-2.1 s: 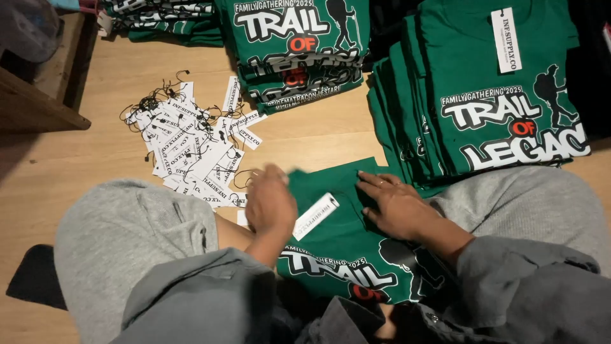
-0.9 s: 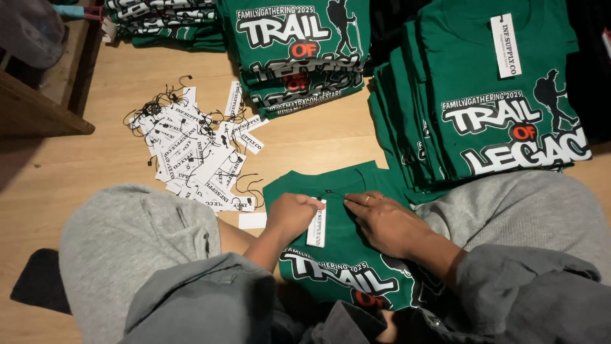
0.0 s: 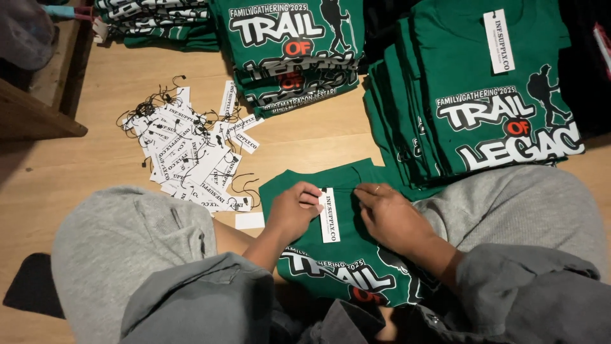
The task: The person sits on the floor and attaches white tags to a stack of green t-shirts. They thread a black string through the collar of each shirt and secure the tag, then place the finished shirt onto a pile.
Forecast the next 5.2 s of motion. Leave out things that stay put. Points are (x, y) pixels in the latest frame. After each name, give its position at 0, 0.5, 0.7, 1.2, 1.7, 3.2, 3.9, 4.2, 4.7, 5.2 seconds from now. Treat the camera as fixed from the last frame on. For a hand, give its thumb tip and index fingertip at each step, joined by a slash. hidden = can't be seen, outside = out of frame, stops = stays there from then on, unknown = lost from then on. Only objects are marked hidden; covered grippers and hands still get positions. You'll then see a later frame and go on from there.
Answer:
white tag with black string: (328, 215) (329, 213) (330, 211) (331, 213) (329, 205) (324, 201) stops
left hand: (319, 210)/(319, 196) (319, 209)/(324, 200) (323, 215)/(324, 199) (336, 239)/(327, 204) (336, 212)/(328, 202) (334, 213)/(327, 215) (331, 211)/(324, 215) (330, 210)/(323, 213) (331, 210)/(324, 213) (327, 215)/(328, 204)
right hand: (365, 210)/(356, 196) (370, 203)/(373, 177) (368, 202)/(370, 175) (355, 226)/(348, 210) (351, 230)/(343, 208) (331, 236)/(351, 219) (337, 246)/(351, 217) (343, 242)/(359, 224) (343, 239)/(353, 220) (346, 230)/(341, 199)

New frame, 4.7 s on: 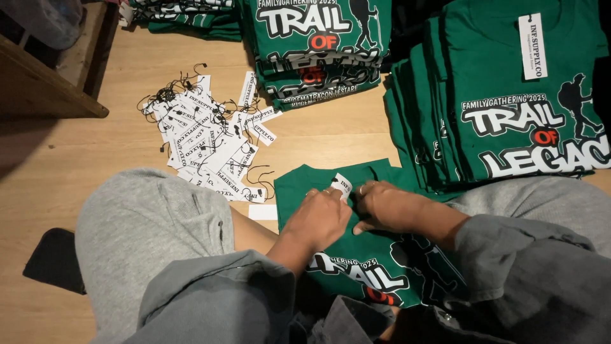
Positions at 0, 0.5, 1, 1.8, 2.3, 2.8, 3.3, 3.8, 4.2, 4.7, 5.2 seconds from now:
folded green t-shirt: (358, 240) (357, 239) (357, 239) (360, 241) (360, 241) (361, 240) (362, 241) (360, 240) (360, 239) (363, 209) (357, 206)
white tag with black string: (338, 192) (338, 191) (344, 201) (349, 199) (346, 208) (346, 208) (346, 210) (343, 209) (343, 209) (343, 209) (346, 180)
left hand: (346, 202)/(338, 205) (342, 206)/(343, 196) (341, 208)/(342, 194) (350, 210)/(348, 191) (361, 214)/(350, 202) (345, 231)/(349, 201) (351, 218)/(346, 198) (292, 194)/(272, 182) (293, 190)/(277, 188) (294, 169)/(279, 156) (348, 213)/(349, 174)
right hand: (356, 232)/(367, 214) (359, 223)/(355, 192) (360, 220)/(356, 212) (367, 223)/(360, 216) (364, 232)/(367, 216) (368, 228)/(375, 211) (397, 194)/(386, 180) (396, 197)/(405, 193) (399, 195)/(413, 184) (408, 173)/(408, 158) (368, 218)/(359, 184)

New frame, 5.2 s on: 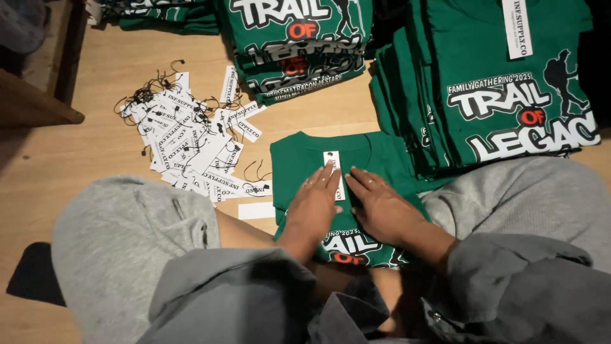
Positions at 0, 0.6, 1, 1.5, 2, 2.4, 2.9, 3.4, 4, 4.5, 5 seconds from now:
folded green t-shirt: (346, 201) (348, 201) (348, 202) (348, 203) (347, 203) (348, 203) (346, 203) (345, 197) (346, 195) (350, 185) (348, 184)
left hand: (338, 208)/(336, 169) (343, 191)/(341, 170) (343, 192)/(342, 170) (343, 190)/(341, 170) (342, 191)/(341, 171) (334, 206)/(339, 176) (328, 205)/(328, 164) (288, 187)/(266, 180) (294, 195)/(268, 186) (284, 188)/(264, 182) (296, 194)/(294, 178)
right hand: (358, 212)/(347, 179) (361, 218)/(345, 182) (349, 215)/(342, 185) (342, 200)/(350, 189) (341, 195)/(351, 187) (373, 189)/(371, 174) (363, 201)/(371, 166) (387, 189)/(402, 171) (395, 192)/(393, 172) (399, 178)/(394, 159) (396, 186)/(380, 169)

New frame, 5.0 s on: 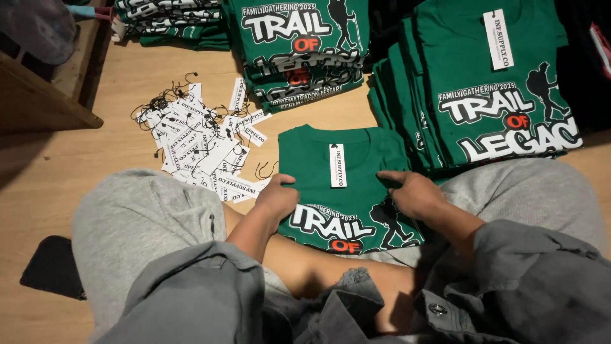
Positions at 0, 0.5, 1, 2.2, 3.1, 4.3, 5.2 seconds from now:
folded green t-shirt: (346, 190) (345, 190) (343, 192) (352, 160) (539, 64) (508, 61) (533, 76)
stack of green t-shirts: (299, 44) (299, 44) (299, 44) (299, 44) (299, 44) (299, 44) outside
left hand: (295, 199)/(293, 184) (302, 194)/(299, 175) (298, 198)/(295, 177) (309, 165)/(295, 129) (510, 61)/outside (420, 104)/(397, 79) (297, 61)/(276, 66)
right hand: (392, 192)/(377, 176) (393, 193)/(377, 168) (389, 195)/(377, 166) (397, 149)/(383, 114) outside outside (390, 45)/(391, 39)

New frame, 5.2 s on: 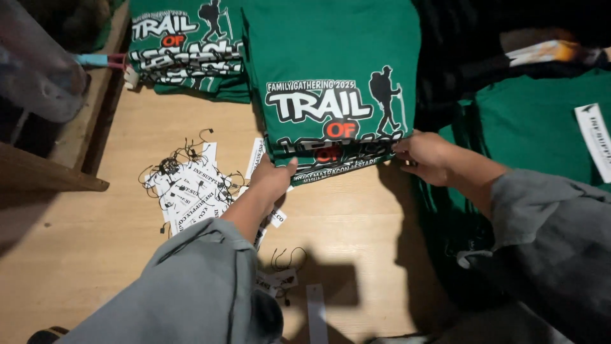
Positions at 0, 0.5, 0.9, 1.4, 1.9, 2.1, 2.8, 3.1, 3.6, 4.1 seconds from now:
stack of green t-shirts: (332, 86) (331, 89) (327, 101) (336, 154) (344, 185) (346, 186) (356, 217) (368, 254) (363, 236) (368, 244)
left hand: (296, 160)/(277, 157) (283, 166)/(271, 169) (277, 193)/(264, 193) (273, 257)/(269, 255) (260, 283)/(267, 286) (240, 230)/(251, 229) (272, 242)/(292, 271) (283, 265)/(279, 303) (308, 174)/(274, 144) (303, 177)/(265, 138)
right hand: (393, 148)/(394, 137) (397, 150)/(394, 147) (394, 183)/(390, 180) (408, 243)/(402, 240) (416, 276)/(413, 239) (433, 269)/(413, 237) (444, 220)/(428, 238) (474, 238)/(467, 256) (428, 184)/(458, 171) (458, 191)/(469, 161)

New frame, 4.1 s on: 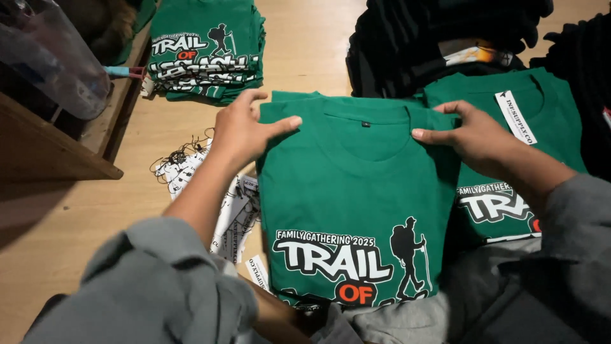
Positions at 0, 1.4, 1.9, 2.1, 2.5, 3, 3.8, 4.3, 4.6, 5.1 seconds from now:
stack of green t-shirts: (353, 201) (343, 207) stops
white tag with black string: hidden hidden hidden hidden hidden hidden hidden hidden (211, 228) (213, 202)
left hand: (295, 126)/(265, 98) (321, 122)/(319, 104) (344, 125)/(337, 122) (348, 124)/(340, 122) (339, 125)/(337, 124) (326, 136)/(330, 126) (220, 205)/(220, 203) (212, 210)/(214, 217) (204, 194)/(203, 195) (182, 142)/(180, 139)
right hand: (420, 136)/(431, 117) (335, 123)/(330, 110) (346, 124)/(347, 118) (352, 120)/(351, 116) (352, 124)/(352, 123) (350, 130)/(351, 128) (359, 126)/(360, 127) stops

